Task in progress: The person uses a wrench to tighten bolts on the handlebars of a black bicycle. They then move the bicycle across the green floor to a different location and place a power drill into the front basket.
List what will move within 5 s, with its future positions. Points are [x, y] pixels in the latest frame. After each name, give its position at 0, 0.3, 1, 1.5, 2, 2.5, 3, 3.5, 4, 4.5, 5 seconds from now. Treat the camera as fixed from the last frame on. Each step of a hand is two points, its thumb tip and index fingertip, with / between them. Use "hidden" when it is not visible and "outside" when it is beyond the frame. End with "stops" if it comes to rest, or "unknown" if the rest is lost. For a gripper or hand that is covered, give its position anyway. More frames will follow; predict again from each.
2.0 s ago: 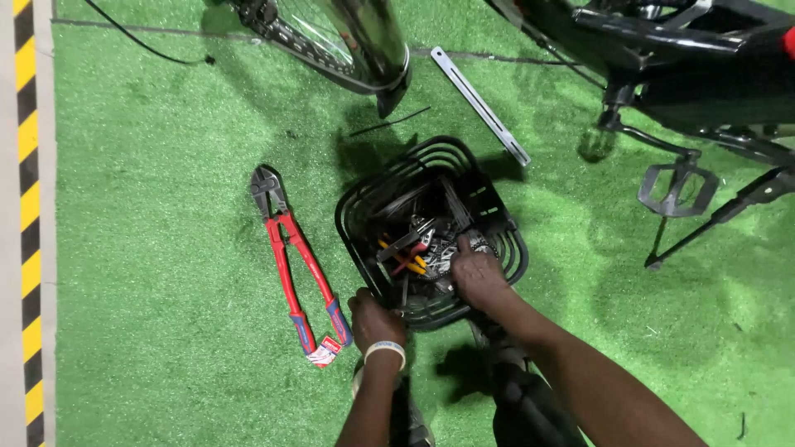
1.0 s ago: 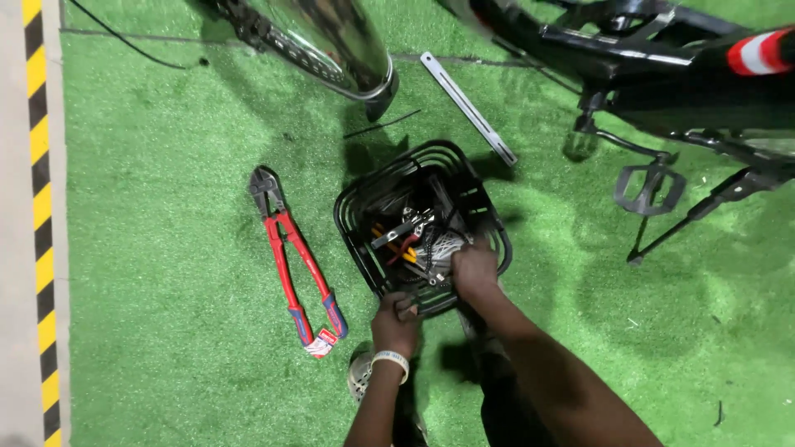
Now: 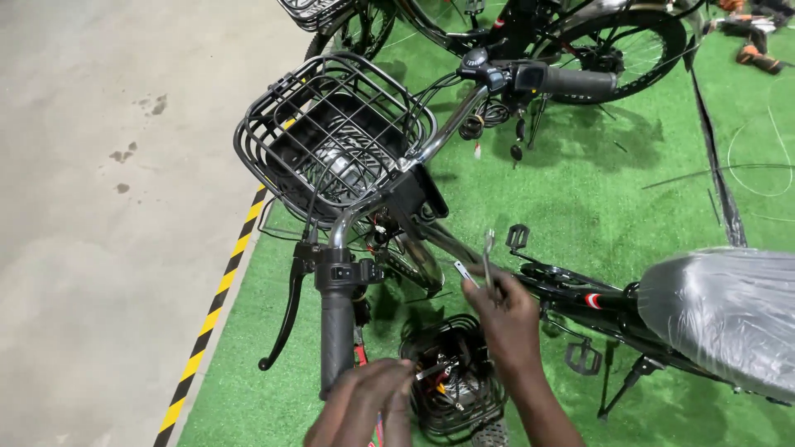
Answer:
silver wrench: [489, 264] [454, 197] [427, 279] [338, 295] [250, 237] [353, 249] [360, 233] [410, 439] outside [350, 376] [348, 157]
black bicycle with front basket: [553, 296] [557, 293] [545, 297] [525, 280] [422, 134] [420, 84] [487, 89] [538, 151] [547, 192] [529, 130] [523, 155]
left hand: [409, 379]/[414, 364] [354, 316]/[358, 308] [427, 357]/[387, 332] [338, 400]/[343, 381] [253, 88]/[272, 83] [407, 51]/outside [452, 81]/[499, 36] [530, 56]/[518, 74] [531, 67]/[513, 71] [535, 54]/[519, 67] [407, 186]/[433, 211]
right hand: [468, 283]/[471, 269] [449, 202]/[442, 203] [400, 282]/[416, 251] [334, 307]/[319, 309] [248, 217]/[238, 234] [340, 232]/[360, 242] [361, 221]/[372, 223] [432, 375]/[423, 434] [451, 421]/outside [346, 355]/[365, 381] [334, 144]/[347, 154]

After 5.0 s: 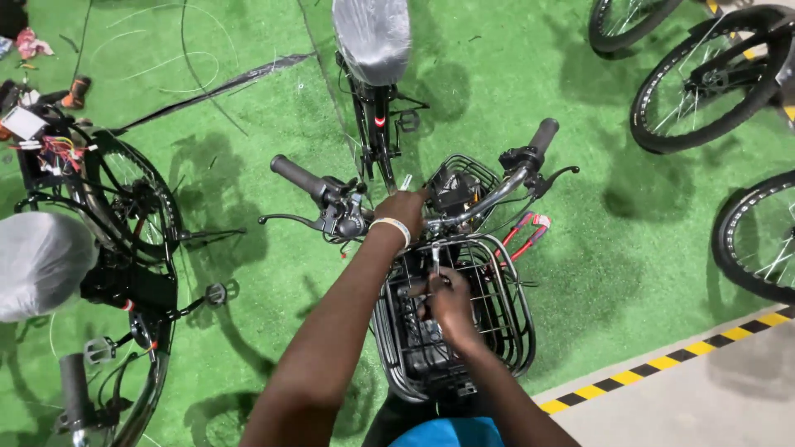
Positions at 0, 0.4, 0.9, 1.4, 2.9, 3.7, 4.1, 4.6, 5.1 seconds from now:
silver wrench: [436, 263] [420, 267] [439, 259] [474, 272] [419, 263] [570, 240] [426, 272] [402, 267] [399, 265]
black bicycle with front basket: [381, 143] [391, 135] [390, 129] [392, 131] [388, 133] [387, 133] [381, 135] [380, 137] [375, 132]
left hand: [422, 222]/[428, 197] [424, 222]/[427, 202] [425, 224]/[427, 201] [428, 225]/[429, 206] [411, 233]/[397, 230] [415, 235]/[410, 221] [415, 244]/[405, 229] [410, 234]/[403, 231] [406, 229]/[401, 227]
right hand: [435, 277]/[431, 270] [420, 258]/[417, 256] [441, 262]/[431, 261] [472, 276]/[471, 280] [417, 275]/[423, 262] [589, 250]/[580, 245] [429, 284]/[423, 286] [392, 276]/[402, 261] [388, 274]/[399, 259]

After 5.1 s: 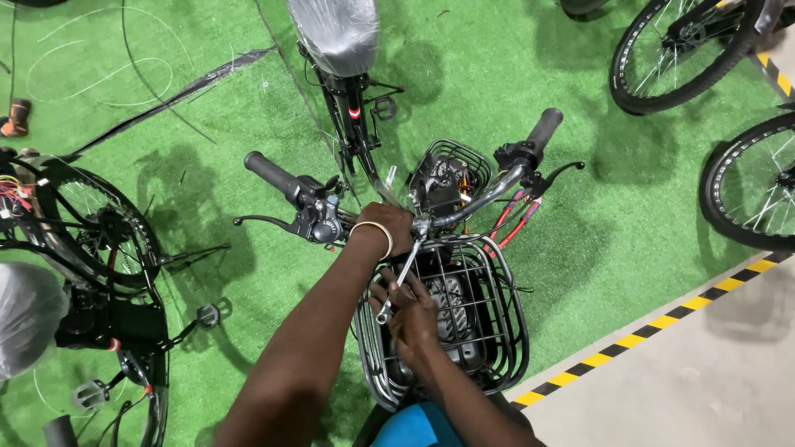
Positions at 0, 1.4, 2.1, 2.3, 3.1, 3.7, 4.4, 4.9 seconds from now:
silver wrench: [402, 274] [456, 257] [426, 270] [410, 277] [427, 269] [420, 270] [414, 270] [428, 263]
left hand: [404, 233]/[398, 231] [408, 238]/[400, 233] [409, 243]/[395, 230] [409, 243]/[399, 220] [392, 237]/[399, 222] [398, 234]/[400, 225] [401, 239]/[404, 213] [397, 238]/[401, 213]
right hand: [393, 286]/[401, 267] [473, 257]/[464, 255] [426, 285]/[417, 282] [402, 287]/[401, 274] [432, 277]/[422, 271] [419, 283]/[411, 273] [409, 288]/[408, 271] [439, 276]/[425, 272]

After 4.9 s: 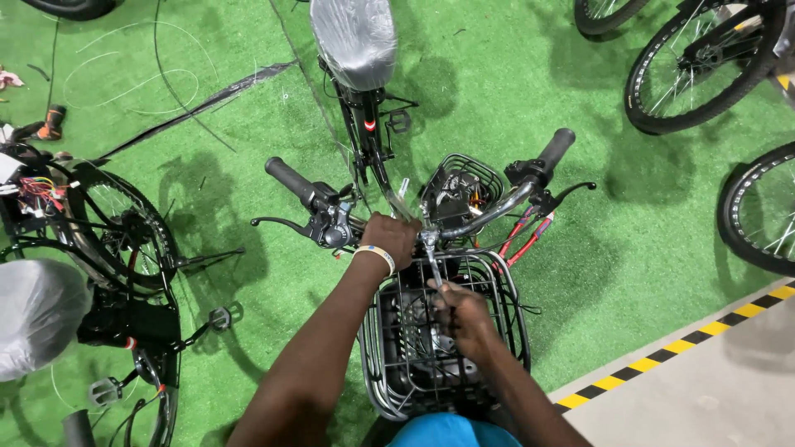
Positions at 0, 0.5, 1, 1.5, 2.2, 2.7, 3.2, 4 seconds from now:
silver wrench: [437, 276] [524, 279] [428, 283] [401, 273] [413, 276] [408, 276] [402, 277] [428, 279]
black bicycle with front basket: [374, 148] [375, 145] [382, 152] [384, 148] [362, 166] [366, 156] [373, 147] [374, 145]
left hand: [408, 250]/[413, 226] [406, 249]/[409, 228] [416, 255]/[407, 232] [412, 245]/[410, 229] [405, 251]/[415, 246] [432, 232]/[423, 223] [423, 231]/[410, 231] [415, 228]/[409, 235]
right hand: [448, 289]/[435, 284] [532, 286]/[527, 301] [428, 299]/[418, 296] [390, 275]/[397, 267] [399, 282]/[405, 269] [402, 287]/[404, 271] [402, 287]/[401, 277] [430, 287]/[425, 281]

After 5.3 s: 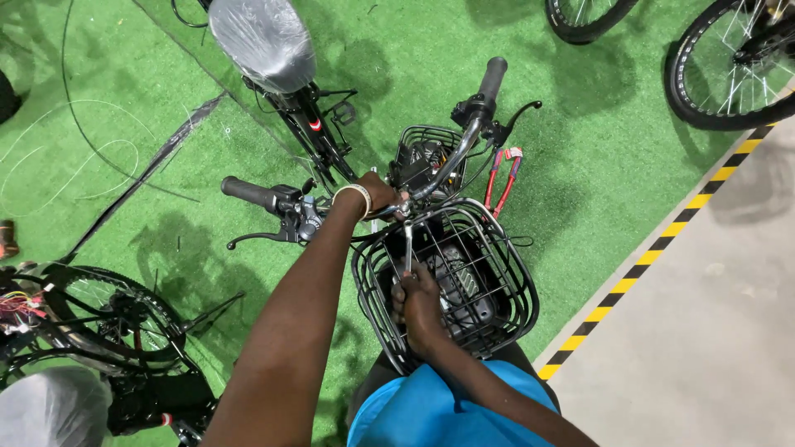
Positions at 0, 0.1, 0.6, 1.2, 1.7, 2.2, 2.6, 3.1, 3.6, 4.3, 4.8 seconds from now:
silver wrench: [409, 256] [410, 257] [395, 255] [404, 244] [418, 241] [411, 244] [404, 251] [396, 259] [393, 255] [418, 237] [413, 243]
black bicycle with front basket: [327, 147] [327, 148] [325, 149] [318, 134] [323, 128] [325, 136] [326, 138] [327, 133] [323, 125] [328, 123] [331, 135]
left hand: [399, 203]/[381, 200] [395, 199]/[383, 201] [398, 205]/[392, 209] [407, 201]/[392, 218] [405, 206]/[390, 217] [392, 206]/[382, 212] [397, 205]/[389, 214] [406, 201]/[391, 224] [402, 201]/[392, 210] [392, 204]/[382, 209] [396, 205]/[385, 210]
right hand: [407, 277]/[403, 263] [410, 274]/[407, 258] [387, 268]/[397, 250] [403, 257]/[400, 240] [424, 249]/[416, 244] [417, 255]/[409, 248] [404, 260]/[395, 264] [395, 262]/[388, 262] [391, 257]/[380, 252] [428, 243]/[428, 254] [417, 250]/[411, 259]

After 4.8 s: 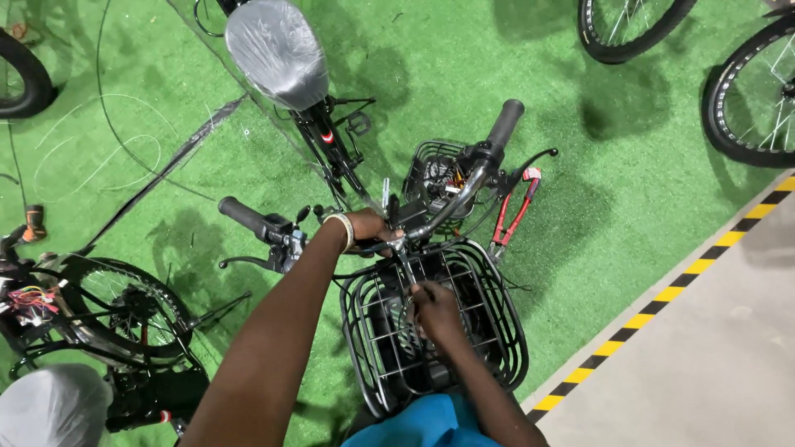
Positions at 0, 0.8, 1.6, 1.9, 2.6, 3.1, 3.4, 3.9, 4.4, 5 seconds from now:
silver wrench: [411, 278] [414, 278] [425, 252] [422, 269] [397, 282] [397, 277] [402, 278] [408, 276] [404, 281] [411, 286]
black bicycle with front basket: [338, 159] [335, 142] [337, 131] [330, 136] [323, 163] [322, 153] [336, 143] [341, 139] [334, 138] [303, 138]
left hand: [399, 234]/[389, 237] [403, 237]/[388, 244] [402, 239]/[368, 255] [401, 235]/[392, 240] [392, 228]/[382, 229] [401, 231]/[377, 254] [398, 232]/[385, 249] [395, 236]/[375, 243] [380, 247]/[368, 223] [388, 230]/[366, 228]
right hand: [415, 287]/[408, 294] [416, 292]/[414, 278] [439, 259]/[429, 259] [432, 275]/[430, 268] [399, 297]/[393, 297] [403, 293]/[392, 278] [403, 290]/[390, 279] [412, 288]/[398, 283] [411, 286]/[395, 284] [415, 293]/[404, 291]

